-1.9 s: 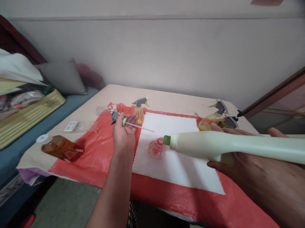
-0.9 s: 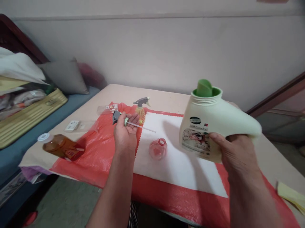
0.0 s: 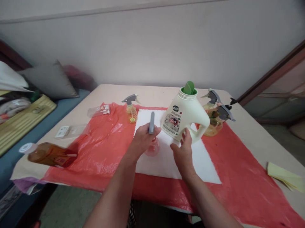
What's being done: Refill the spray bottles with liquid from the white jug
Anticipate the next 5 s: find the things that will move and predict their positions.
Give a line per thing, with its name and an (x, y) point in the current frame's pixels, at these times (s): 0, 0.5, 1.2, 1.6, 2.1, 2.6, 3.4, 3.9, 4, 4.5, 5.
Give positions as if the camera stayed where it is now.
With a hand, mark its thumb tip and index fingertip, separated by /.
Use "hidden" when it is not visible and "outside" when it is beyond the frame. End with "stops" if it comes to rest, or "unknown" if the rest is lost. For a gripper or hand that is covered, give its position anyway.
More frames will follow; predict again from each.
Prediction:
pink translucent bottle: (153, 148) (151, 145) (147, 138) (150, 137) (150, 138) (148, 134) (148, 138) (146, 134) stops
grey and green spray head with straight tube: (152, 124) (149, 124) (122, 114) (123, 114) (122, 113) (118, 113) (118, 112) (114, 113) stops
left hand: (160, 127)/(158, 133) (156, 128)/(154, 134) (130, 115)/(135, 117) (131, 114)/(137, 117) (130, 113)/(137, 116) (126, 113)/(132, 116) (127, 114)/(134, 115) (124, 114)/(129, 116) stops
right hand: (170, 146)/(183, 129) (146, 150)/(156, 134) (148, 151)/(159, 131) (150, 150)/(160, 131) (150, 149)/(159, 130) (153, 148)/(161, 125) (159, 139)/(154, 131) (148, 147)/(159, 125) (156, 139)/(153, 132) (160, 136)/(150, 134) (162, 135)/(151, 139)

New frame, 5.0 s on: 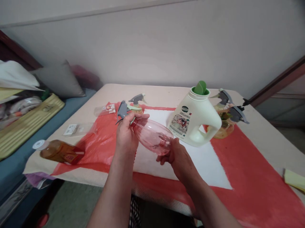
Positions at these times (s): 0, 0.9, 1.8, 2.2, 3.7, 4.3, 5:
pink translucent bottle: (154, 137) (154, 138) (155, 138) (156, 140) (252, 136) (245, 133) (245, 133)
grey and green spray head with straight tube: (124, 110) (126, 111) (131, 109) (133, 109) (288, 124) (274, 118) (274, 118)
left hand: (133, 113)/(138, 115) (135, 113)/(139, 116) (134, 109)/(141, 111) (141, 112)/(144, 113) (163, 118)/(157, 117) (167, 121)/(163, 121) (147, 117)/(146, 118)
right hand: (172, 136)/(159, 139) (174, 134)/(162, 132) (170, 136)/(156, 139) (174, 135)/(154, 143) (246, 133)/(270, 134) (275, 132)/outside (252, 124)/(263, 119)

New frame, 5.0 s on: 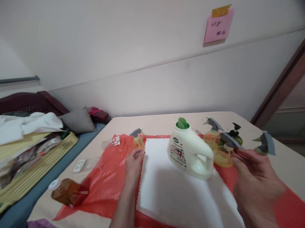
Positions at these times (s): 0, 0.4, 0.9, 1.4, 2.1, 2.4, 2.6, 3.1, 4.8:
yellow ribbed translucent bottle: (139, 142) (139, 142) (140, 144) (150, 151) (160, 174) (152, 180) (150, 176) (154, 179) (159, 176)
grey and cream spray head with curved tube: (136, 132) (136, 132) (136, 133) (124, 140) (135, 144) (129, 151) (127, 151) (132, 151) (115, 153)
left hand: (144, 151)/(143, 151) (143, 152)/(140, 148) (145, 142)/(141, 137) (136, 147)/(133, 142) (139, 153)/(144, 148) (138, 152)/(141, 158) (136, 152)/(138, 157) (139, 153)/(142, 157) (112, 151)/(120, 150)
right hand: (232, 155)/(241, 149) (229, 154)/(233, 150) (231, 156)/(232, 151) (191, 160)/(189, 156) (170, 166)/(158, 173) (160, 177)/(155, 177) (153, 188)/(161, 166) (153, 191)/(160, 168) (158, 183)/(166, 165)

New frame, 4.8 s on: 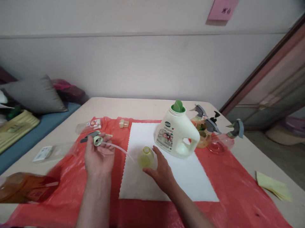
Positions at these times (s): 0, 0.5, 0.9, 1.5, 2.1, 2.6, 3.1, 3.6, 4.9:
white detergent jug with green spout: (176, 132) (176, 132) (176, 130) (175, 131) (205, 139) (225, 158) (219, 155) (218, 153) (217, 151)
grey and cream spray head with curved tube: (95, 139) (101, 139) (102, 139) (103, 139) (102, 139) (103, 140) (102, 141) hidden (103, 141)
left hand: (90, 136)/(102, 134) (96, 137)/(106, 134) (98, 137)/(107, 134) (100, 136)/(108, 134) (99, 137)/(107, 136) stops
right hand: (145, 167)/(153, 148) (180, 146)/(181, 143) (182, 141)/(183, 134) (180, 134)/(180, 127) (193, 147)/(220, 119) (196, 163)/(206, 131) (196, 155)/(193, 131) (194, 154)/(190, 133) (199, 153)/(185, 135)

